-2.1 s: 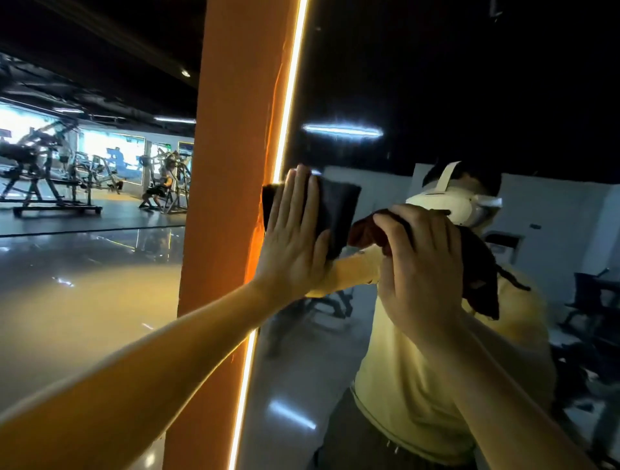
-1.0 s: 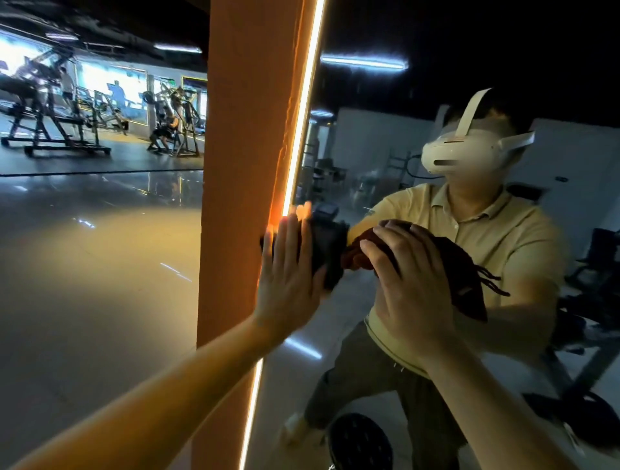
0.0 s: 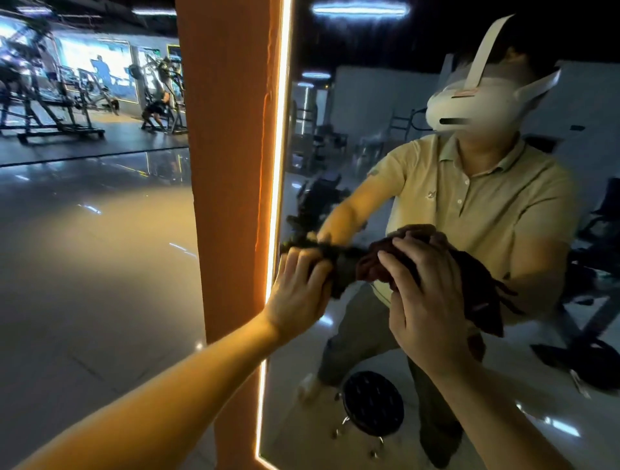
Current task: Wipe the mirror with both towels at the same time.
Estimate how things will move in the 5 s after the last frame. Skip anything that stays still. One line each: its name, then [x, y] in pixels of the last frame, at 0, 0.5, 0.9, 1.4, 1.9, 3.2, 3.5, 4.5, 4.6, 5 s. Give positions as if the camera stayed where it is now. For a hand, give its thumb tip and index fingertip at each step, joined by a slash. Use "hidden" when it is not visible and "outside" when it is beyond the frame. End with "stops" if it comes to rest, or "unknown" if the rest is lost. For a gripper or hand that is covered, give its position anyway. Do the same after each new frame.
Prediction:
black towel: [327, 266] [328, 241] [296, 373] [327, 374] [309, 372] [296, 446] [299, 389] [350, 236] [368, 284] [379, 191]
dark red towel: [431, 273] [413, 292] [389, 343] [387, 357] [381, 367] [374, 440] [374, 444] [426, 249] [425, 221] [475, 156]
left hand: [330, 275]/[330, 264] [334, 243]/[325, 227] [298, 390]/[303, 377] [327, 394]/[344, 377] [314, 388]/[320, 363] [298, 463]/[310, 453] [307, 401]/[292, 371] [362, 256]/[355, 207] [370, 310]/[392, 275] [385, 212]/[390, 163]
right hand: [400, 275]/[387, 250] [394, 290]/[390, 261] [363, 338]/[354, 315] [372, 350]/[375, 329] [368, 359]/[367, 342] [363, 433]/[357, 419] [363, 435]/[356, 423] [427, 257]/[440, 234] [430, 234]/[443, 207] [472, 167]/[500, 129]

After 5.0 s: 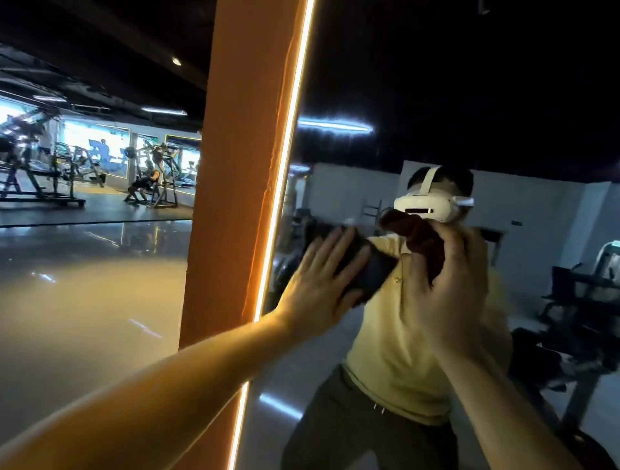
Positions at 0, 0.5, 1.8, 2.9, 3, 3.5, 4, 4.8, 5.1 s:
black towel: [354, 264] [257, 364] [306, 433] [411, 353] [404, 350] [427, 259] [446, 212] [454, 133] [448, 139]
dark red towel: [421, 240] [368, 334] [336, 341] [334, 306] [322, 303] [335, 210] [369, 139] [349, 126] [348, 38]
left hand: [359, 281]/[362, 242] [299, 336]/[302, 328] [331, 351]/[330, 342] [322, 264]/[325, 265] [327, 242]/[332, 244] [313, 162]/[320, 163] [391, 123]/[386, 84] [387, 136]/[383, 85] [391, 44]/outside
right hand: [421, 248]/[435, 223] [368, 305]/[363, 290] [334, 393]/[323, 383] [343, 281]/[346, 274] [346, 286]/[343, 269] [373, 180]/[374, 188] [412, 127]/[416, 141] [489, 93]/[478, 73] [432, 132]/[462, 97]

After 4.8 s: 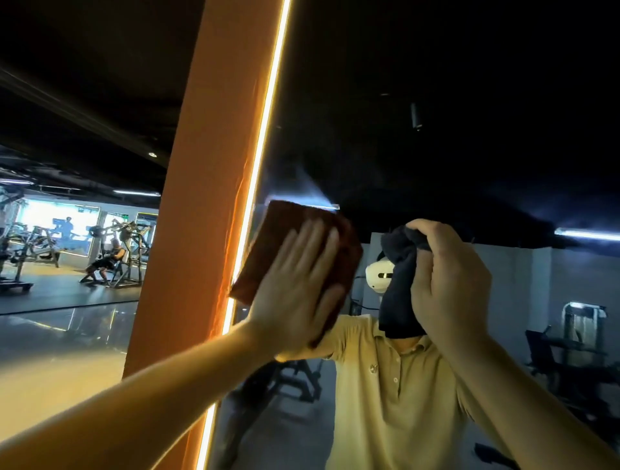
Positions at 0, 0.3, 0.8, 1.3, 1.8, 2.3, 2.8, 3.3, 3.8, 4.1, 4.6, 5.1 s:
black towel: [401, 281] [396, 287] [396, 288] [399, 287] [391, 285] [402, 290] [393, 292] [393, 291] [393, 290] [391, 294] [396, 299] [411, 284]
dark red towel: [298, 266] [294, 185] [304, 231] [287, 257] [264, 311] [330, 299] [297, 300] [306, 322] [301, 278] [282, 247] [306, 214] [324, 189]
left hand: [338, 276]/[329, 228] [333, 193]/[317, 148] [326, 258]/[327, 206] [315, 267]/[300, 216] [282, 321]/[270, 272] [348, 326]/[365, 272] [322, 310]/[312, 257] [330, 328]/[325, 275] [324, 273]/[307, 226] [311, 239]/[287, 196] [330, 221]/[333, 173] [346, 190]/[346, 147]
right hand: [427, 248]/[414, 226] [380, 280]/[403, 246] [407, 277]/[406, 246] [412, 274]/[410, 240] [407, 269]/[405, 239] [417, 276]/[414, 248] [408, 275]/[407, 246] [410, 276]/[405, 247] [407, 277]/[405, 250] [405, 280]/[403, 255] [406, 283]/[406, 258] [431, 276]/[435, 248]

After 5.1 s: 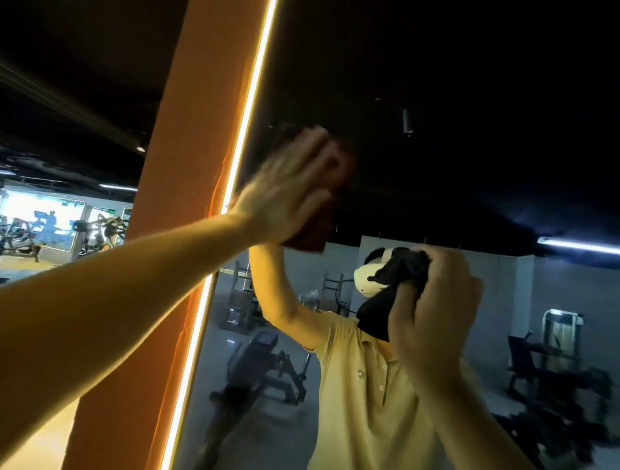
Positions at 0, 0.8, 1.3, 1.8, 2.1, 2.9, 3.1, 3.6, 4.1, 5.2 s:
black towel: [389, 289] [377, 312] [341, 359] [342, 362] [330, 381] [325, 361] [354, 347] [373, 357] [370, 355] [325, 370]
dark red towel: [305, 189] [280, 342] [283, 296] [264, 239] [227, 403] [237, 355] [313, 250] [296, 282] [237, 424] [234, 362]
left hand: [328, 190]/[329, 146] [308, 355]/[305, 298] [306, 298]/[294, 247] [289, 234]/[274, 192] [249, 407]/[244, 351] [263, 358]/[265, 307] [342, 245]/[325, 201] [322, 282]/[311, 232] [258, 428]/[249, 368] [253, 361]/[240, 314]
right hand: [410, 281]/[414, 253] [395, 297]/[393, 271] [351, 345]/[346, 317] [355, 364]/[351, 326] [338, 376]/[328, 342] [322, 370]/[316, 341] [366, 353]/[363, 322] [373, 369]/[371, 336] [374, 367]/[370, 332] [329, 383]/[328, 349]

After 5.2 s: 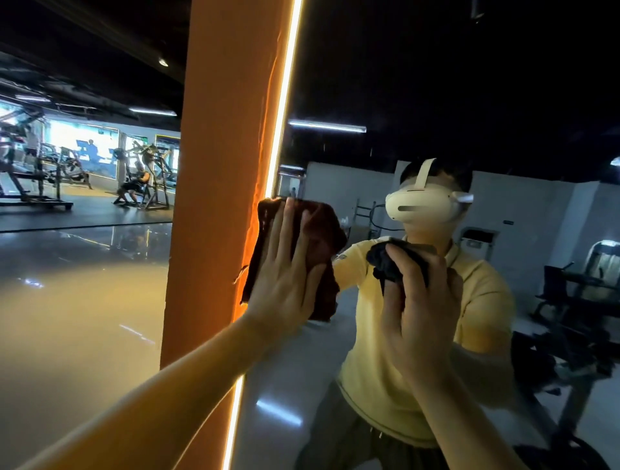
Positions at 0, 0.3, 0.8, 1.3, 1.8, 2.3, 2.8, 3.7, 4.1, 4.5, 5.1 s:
black towel: [389, 264] [382, 271] [376, 285] [399, 297] [384, 310] [378, 324] [433, 302] [390, 313] [369, 360] [390, 358] [375, 370]
dark red towel: [298, 257] [296, 275] [280, 353] [328, 289] [314, 238] [276, 366] [345, 323] [309, 231] [268, 418] [337, 288] [294, 314]
left hand: [316, 255]/[301, 214] [319, 271]/[300, 229] [296, 358]/[286, 316] [352, 299]/[345, 250] [341, 235]/[316, 189] [297, 377]/[294, 332] [347, 346]/[383, 313] [341, 228]/[308, 181] [284, 438]/[295, 399] [369, 299]/[348, 248] [312, 327]/[317, 282]
right hand: [394, 275]/[394, 244] [386, 281]/[384, 251] [381, 296]/[379, 267] [398, 307]/[400, 275] [385, 326]/[384, 294] [377, 340]/[374, 311] [439, 315]/[439, 283] [390, 324]/[387, 294] [371, 374]/[368, 342] [385, 362]/[391, 330] [371, 375]/[370, 343]

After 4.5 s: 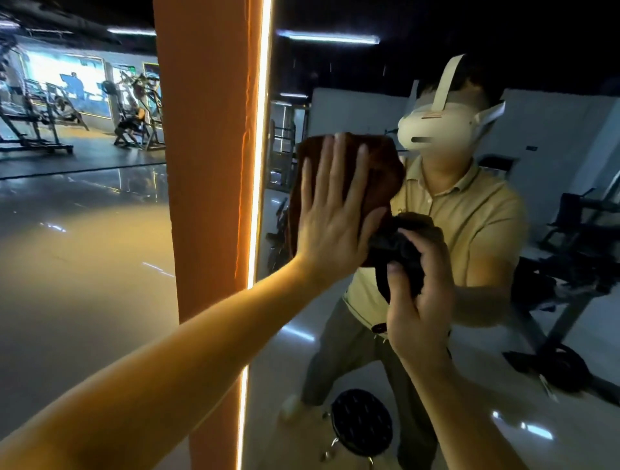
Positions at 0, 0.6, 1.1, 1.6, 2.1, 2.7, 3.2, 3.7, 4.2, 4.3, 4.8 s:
black towel: [397, 260] [381, 271] [352, 283] [389, 293] [354, 333] [360, 384] [368, 391] [385, 388] [377, 393] [373, 390] [381, 392]
dark red towel: [344, 194] [300, 224] [276, 331] [329, 270] [292, 316] [278, 307] [292, 322] [312, 372] [325, 384] [317, 370] [322, 389]
left hand: [377, 203]/[355, 150] [319, 237]/[323, 191] [294, 345]/[289, 308] [353, 272]/[332, 225] [313, 317]/[298, 275] [298, 313]/[289, 273] [311, 334]/[317, 299] [327, 385]/[346, 365] [342, 393]/[351, 373] [330, 377]/[348, 361] [332, 399]/[349, 384]
right hand: [392, 263]/[400, 233] [377, 275]/[377, 247] [349, 300]/[346, 276] [388, 307]/[389, 279] [357, 341]/[354, 317] [362, 387]/[361, 368] [371, 396]/[374, 380] [391, 398]/[403, 379] [381, 402]/[390, 383] [377, 401]/[385, 378] [386, 401]/[396, 382]

